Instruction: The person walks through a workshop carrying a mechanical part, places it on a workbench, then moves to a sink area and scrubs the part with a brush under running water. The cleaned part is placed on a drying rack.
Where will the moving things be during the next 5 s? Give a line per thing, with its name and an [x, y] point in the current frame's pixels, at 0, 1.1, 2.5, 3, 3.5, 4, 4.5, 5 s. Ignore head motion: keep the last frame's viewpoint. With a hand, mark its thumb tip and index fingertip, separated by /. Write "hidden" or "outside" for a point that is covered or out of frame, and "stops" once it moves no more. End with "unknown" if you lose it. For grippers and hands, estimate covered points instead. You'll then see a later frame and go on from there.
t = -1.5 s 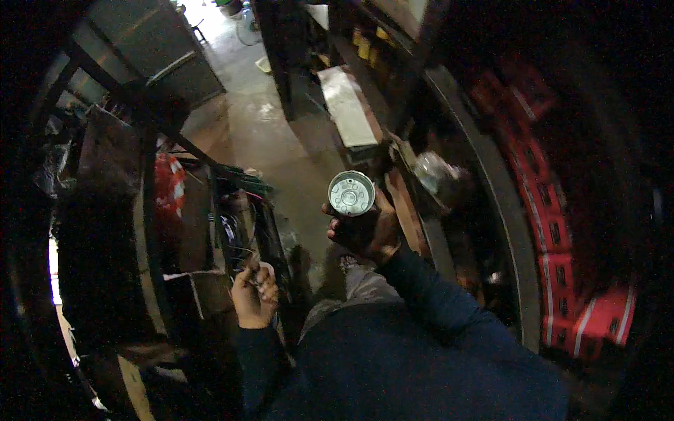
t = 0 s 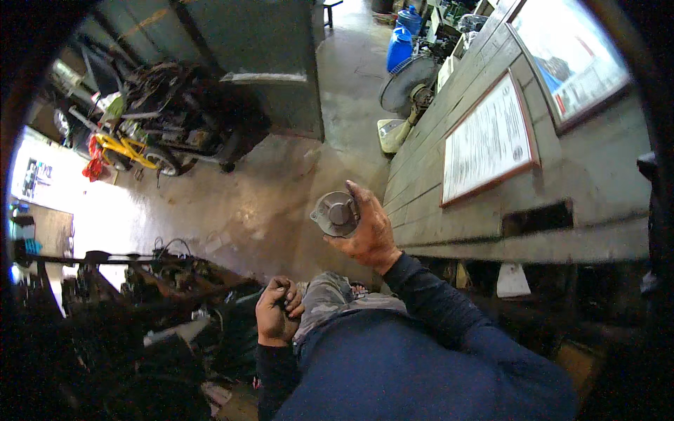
silver cup-shaped end cap: [336, 214] [362, 28] outside outside outside outside outside outside
handful of small dark metal parts: [284, 302] [325, 47] outside outside outside outside outside outside
left hand: [280, 289]/[283, 283] [327, 45]/[330, 44] outside outside outside outside outside outside
right hand: [332, 236]/[350, 182] [375, 27]/[359, 27] outside outside outside outside outside outside

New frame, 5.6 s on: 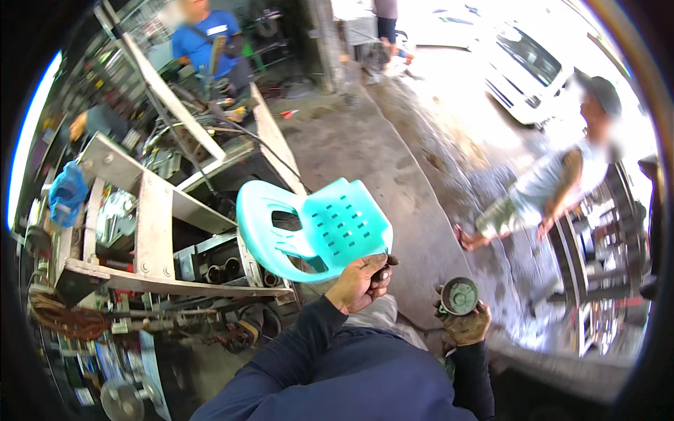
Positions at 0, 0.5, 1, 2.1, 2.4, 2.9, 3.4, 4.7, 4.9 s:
silver cup-shaped end cap: [459, 297] [467, 145] [415, 82] [263, 58] [225, 70] [200, 88] [182, 106] [202, 128] [206, 127]
handful of small dark metal parts: [382, 269] [386, 130] [350, 93] [209, 101] [201, 119] [205, 123] [210, 123] hidden hidden
left hand: [383, 255]/[394, 263] [377, 122]/[387, 127] [339, 92]/[353, 92] [201, 102]/[206, 101] [204, 116]/[203, 118] [209, 120]/[206, 123] [213, 117]/[210, 126] [225, 68]/[226, 72] [234, 66]/[237, 70]
right hand: [482, 299]/[452, 283] [484, 141]/[460, 142] [425, 75]/[409, 83] [263, 50]/[260, 61] [222, 63]/[223, 74] [194, 82]/[197, 92] [175, 104]/[181, 110] [205, 127]/[198, 134] [209, 127]/[200, 136]

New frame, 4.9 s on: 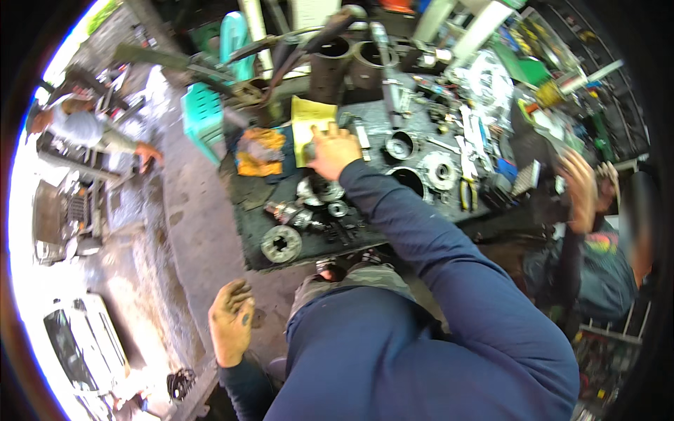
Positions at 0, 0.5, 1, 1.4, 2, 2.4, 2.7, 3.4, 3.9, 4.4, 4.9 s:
starter motor drive housing: [439, 171] [439, 171] [439, 171] [424, 178] [499, 185] [349, 263] [246, 292] [202, 305] [199, 276] [215, 247] [211, 293]
round metal center plate: [320, 189] [320, 189] [320, 189] [320, 189] [320, 189] [320, 189] [320, 189] [320, 189] [313, 190] [228, 233] [227, 216]
left hand: [250, 300]/[242, 282] [361, 248]/[362, 218] [398, 194]/[392, 170] [385, 263]/[373, 248] [424, 280]/[391, 236] [365, 306]/[300, 231] [261, 320]/[225, 267] [195, 337]/[188, 308] [176, 297]/[193, 264] [178, 262]/[217, 224] [180, 274]/[213, 236]
right hand: [312, 160]/[317, 128] [417, 251]/[422, 241] [437, 206]/[442, 152] [430, 198]/[421, 153] [524, 187]/[477, 164] [370, 268]/[334, 231] [289, 306]/[272, 249] [347, 212]/[335, 185] [331, 200]/[313, 175] [258, 250]/[217, 197] [230, 197]/[224, 206]

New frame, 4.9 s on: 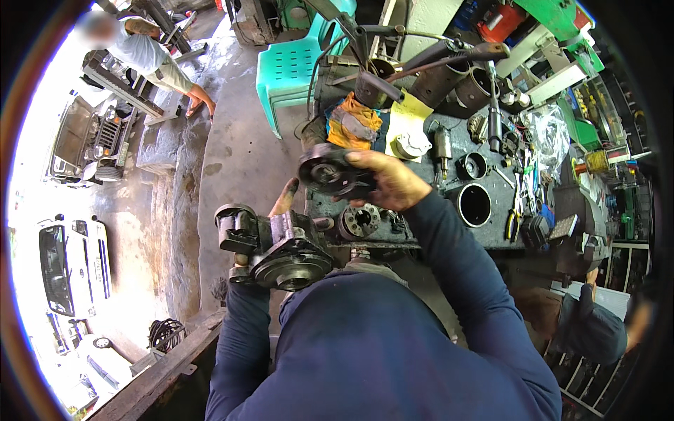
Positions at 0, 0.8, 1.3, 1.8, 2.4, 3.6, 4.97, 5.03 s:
starter motor drive housing: [279, 248] [229, 269] [226, 254] [242, 250] [252, 213] [213, 305] [241, 305] [241, 304]
round metal center plate: [336, 173] [245, 226] [249, 207] [265, 201] [277, 161] [214, 265] [231, 283] [230, 282]
thin curved wire piece: hidden hidden hidden [413, 181] [409, 185] [251, 302] [263, 290] [262, 289]
left hand: [253, 218]/[294, 190] [210, 240]/[236, 211] [204, 252]/[231, 221] [213, 228]/[244, 198] [227, 195]/[265, 170] [194, 299]/[208, 273] [236, 307]/[232, 290] [236, 307]/[232, 290]
right hand: [348, 155]/[328, 162] [426, 215]/[430, 206] [395, 177]/[393, 174] [420, 184]/[422, 179] [422, 189]/[424, 186] [326, 275]/[327, 270] [353, 238]/[363, 238] [354, 238]/[363, 238]

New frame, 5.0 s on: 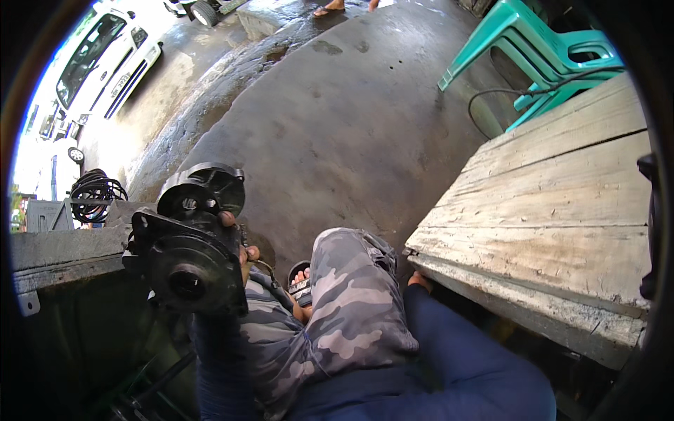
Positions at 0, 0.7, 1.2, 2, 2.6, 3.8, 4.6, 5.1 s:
starter motor drive housing: [186, 263] [206, 247] [163, 278] hidden hidden hidden hidden hidden
round metal center plate: [204, 191] [230, 169] [227, 204] hidden hidden hidden hidden hidden
thin curved wire piece: [265, 267] [281, 253] [317, 282] hidden hidden hidden hidden hidden
left hand: [170, 259]/[193, 211] [172, 235]/[203, 184] [134, 238]/[186, 197] unknown
right hand: [413, 266]/[420, 274] [409, 279]/[419, 282] [444, 347]/[450, 354] unknown

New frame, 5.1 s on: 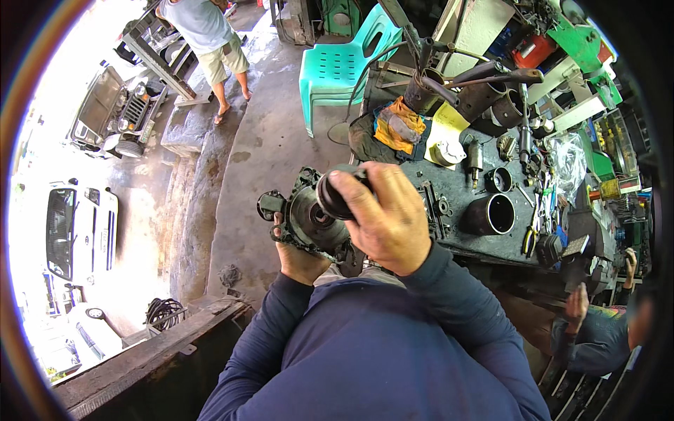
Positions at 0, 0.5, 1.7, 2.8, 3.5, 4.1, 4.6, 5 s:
starter motor drive housing: [309, 218] [283, 219] [252, 248] [226, 230] [228, 237] [240, 228] stops
round metal center plate: [311, 181] [313, 194] [276, 209] [254, 197] [254, 200] [268, 190] stops
steel shaft with round gear carrier: [340, 194] [296, 226] [249, 253] [219, 231] [222, 239] [235, 229] stops
thin curved wire piece: hidden hidden [308, 265] [274, 248] [281, 255] [294, 245] [293, 249] [293, 250]
left hand: [271, 212]/[314, 192] [260, 230]/[297, 207] [247, 249]/[262, 218] [220, 229]/[243, 204] [224, 237]/[242, 211] [236, 228]/[257, 203] [234, 232]/[254, 202] [232, 233]/[252, 202]
right hand: [352, 208]/[340, 174] [327, 275]/[291, 239] [392, 244]/[416, 207] [436, 248]/[452, 237] [440, 228]/[449, 216] [442, 230]/[448, 225] [447, 235]/[452, 231] [445, 227]/[454, 213]

